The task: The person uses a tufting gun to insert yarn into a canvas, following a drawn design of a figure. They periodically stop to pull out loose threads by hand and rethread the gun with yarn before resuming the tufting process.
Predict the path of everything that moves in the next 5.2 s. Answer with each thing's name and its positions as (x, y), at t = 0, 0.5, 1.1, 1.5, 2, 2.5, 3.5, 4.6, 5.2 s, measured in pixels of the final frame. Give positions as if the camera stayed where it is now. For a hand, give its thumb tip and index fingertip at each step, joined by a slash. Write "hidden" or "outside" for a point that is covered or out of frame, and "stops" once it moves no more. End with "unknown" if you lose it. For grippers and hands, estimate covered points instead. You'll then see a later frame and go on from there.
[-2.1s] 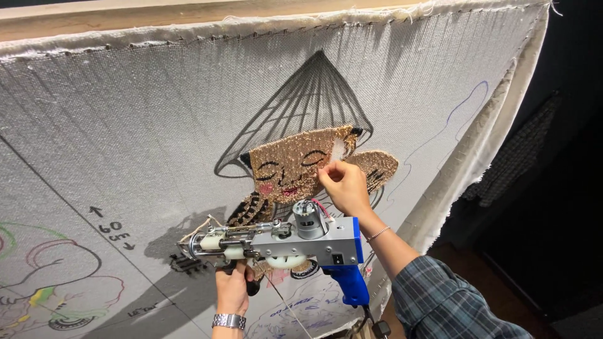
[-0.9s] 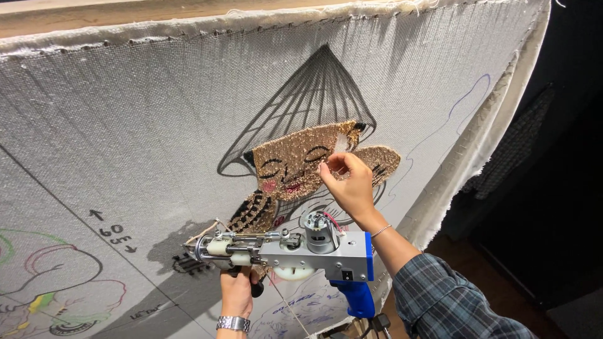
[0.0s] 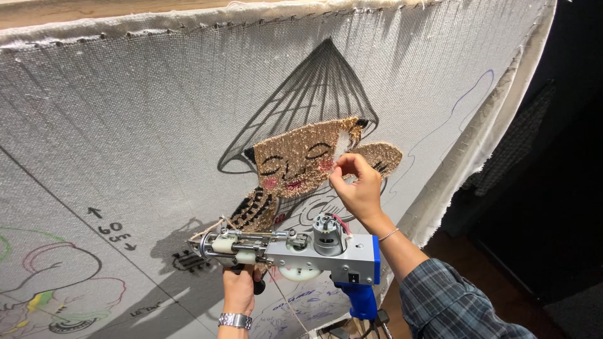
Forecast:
silver and blue tufting gun: (303, 255) (304, 256) (306, 254) (307, 252) (302, 254) (301, 255) (302, 257) (324, 251) (391, 232)
left hand: (252, 257)/(252, 261) (252, 258)/(253, 261) (255, 255)/(256, 261) (257, 254)/(256, 258) (253, 261)/(251, 260) (253, 262)/(251, 262) (252, 268)/(252, 265) (270, 258)/(269, 256) (320, 232)/(317, 234)
right hand: (336, 169)/(338, 165) (326, 166)/(330, 163) (328, 170)/(333, 169) (329, 176)/(330, 171) (315, 175)/(320, 172) (315, 170)/(319, 170) (325, 180)/(327, 176) (361, 224)/(353, 214) (451, 284)/(411, 263)

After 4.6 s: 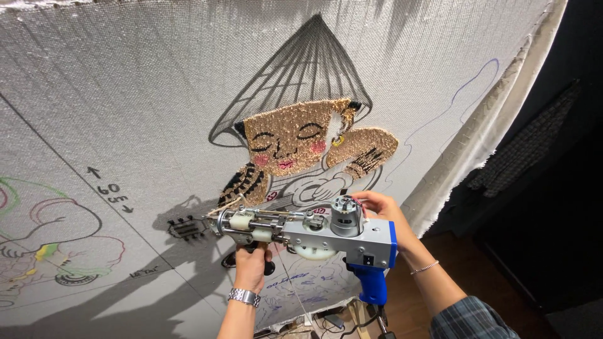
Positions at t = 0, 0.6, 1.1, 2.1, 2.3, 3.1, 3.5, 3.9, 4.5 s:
silver and blue tufting gun: (318, 235) (385, 219) (427, 225) (417, 231) (416, 231) (396, 222) (373, 221) (370, 223) (377, 222)
left hand: (266, 238)/(264, 236) (316, 216)/(313, 218) (364, 202)/(362, 203) (363, 212)/(360, 214) (362, 213)/(360, 214) (350, 202)/(347, 204) (334, 194)/(335, 196) (334, 193)/(333, 193) (337, 186)/(336, 185)
right hand: (356, 210)/(349, 200) (438, 273)/(403, 252) (450, 271)/(435, 263) (431, 276)/(421, 271) (429, 274)/(421, 271) (406, 261)/(400, 259) (375, 264)/(379, 260) (372, 266)/(375, 266) (374, 261)/(377, 260)

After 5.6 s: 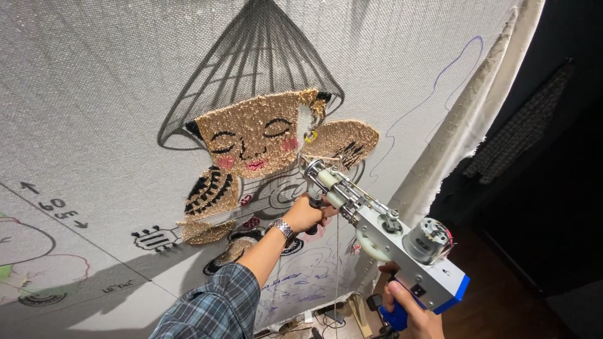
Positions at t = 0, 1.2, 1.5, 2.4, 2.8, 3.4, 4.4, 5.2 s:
silver and blue tufting gun: (386, 240) (349, 218) (345, 219) (368, 221) (400, 231) (368, 219) (244, 219) (301, 205)
beige yarn strand: (337, 268) (337, 268) (337, 268) (337, 268) (337, 268) (337, 268) (457, 110) hidden
left hand: (338, 211)/(333, 211) (318, 196)/(315, 193) (315, 194)/(313, 195) (327, 194)/(320, 198) (339, 202)/(342, 200) (310, 209)/(308, 211) (184, 221)/(183, 227) (238, 215)/(236, 217)
right hand: (392, 283)/(386, 268) (354, 265)/(359, 259) (348, 267)/(355, 262) (371, 268)/(374, 269) (410, 282)/(398, 264) (384, 252)/(367, 254) outside unknown

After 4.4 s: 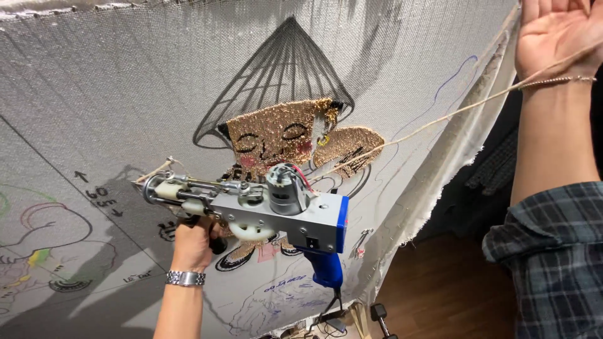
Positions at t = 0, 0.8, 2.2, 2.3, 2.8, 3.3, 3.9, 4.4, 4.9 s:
silver and blue tufting gun: (264, 213) (315, 201) (408, 199) (411, 201) (413, 220) (431, 219) (423, 225) (408, 221) (405, 220)
beige yarn strand: (452, 113) hidden (336, 260) stops
left hand: (212, 212)/(210, 218) (259, 209)/(257, 211) (341, 192)/(342, 197) (346, 194)/(345, 197) (358, 207)/(357, 209) (317, 154)/(331, 160) (337, 193)/(336, 198) (362, 206)/(351, 193) (361, 207)/(351, 192)

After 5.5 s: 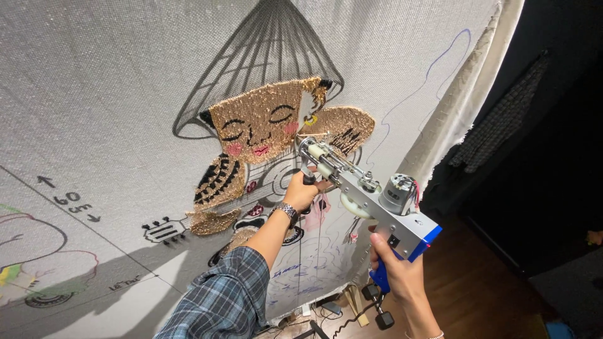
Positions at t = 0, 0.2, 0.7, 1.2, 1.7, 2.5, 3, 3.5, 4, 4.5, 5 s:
silver and blue tufting gun: (369, 200) (357, 202) (355, 200) (355, 196) (377, 203) (396, 209) (401, 209) stops
left hand: (330, 184)/(325, 173) (322, 181)/(318, 172) (320, 178)/(316, 169) (323, 175)/(320, 164) (328, 180)/(329, 176) (336, 181)/(334, 178) (295, 148)/(301, 148) (292, 149)/(301, 155) (303, 159)/(309, 162) (296, 149)/(304, 153) (303, 164)/(306, 166)
right hand: (373, 236)/(375, 238) (358, 238)/(363, 237) (352, 235)/(355, 240) (353, 232)/(356, 238) (379, 241)/(375, 238) (406, 250)/(398, 243) stops

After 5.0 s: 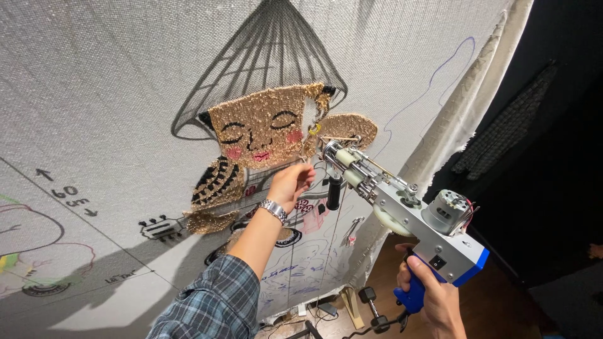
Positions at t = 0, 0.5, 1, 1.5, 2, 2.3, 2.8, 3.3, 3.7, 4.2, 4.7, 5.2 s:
silver and blue tufting gun: (403, 213) (403, 212) (405, 212) (404, 211) (404, 213) (403, 212) (404, 213) (408, 214) (397, 217) (392, 215) (389, 213) (366, 202)
left hand: (305, 165)/(309, 168) (307, 156)/(308, 159) (303, 156)/(305, 158) (301, 152)/(304, 152) (301, 162)/(304, 163) (300, 153)/(304, 153) (301, 154)/(304, 154) (304, 167)/(306, 170) (341, 209)/(333, 194) (345, 201)/(339, 194) (342, 198)/(336, 192) (327, 186)/(322, 183)
right hand: (410, 257)/(401, 249) (411, 257)/(401, 248) (413, 257)/(403, 248) (412, 256)/(402, 248) (412, 258)/(403, 250) (412, 259)/(402, 249) (412, 259)/(402, 250) (416, 261)/(406, 252) (408, 264)/(398, 254) (402, 263)/(394, 253) (396, 258)/(388, 250) (370, 246)/(372, 249)

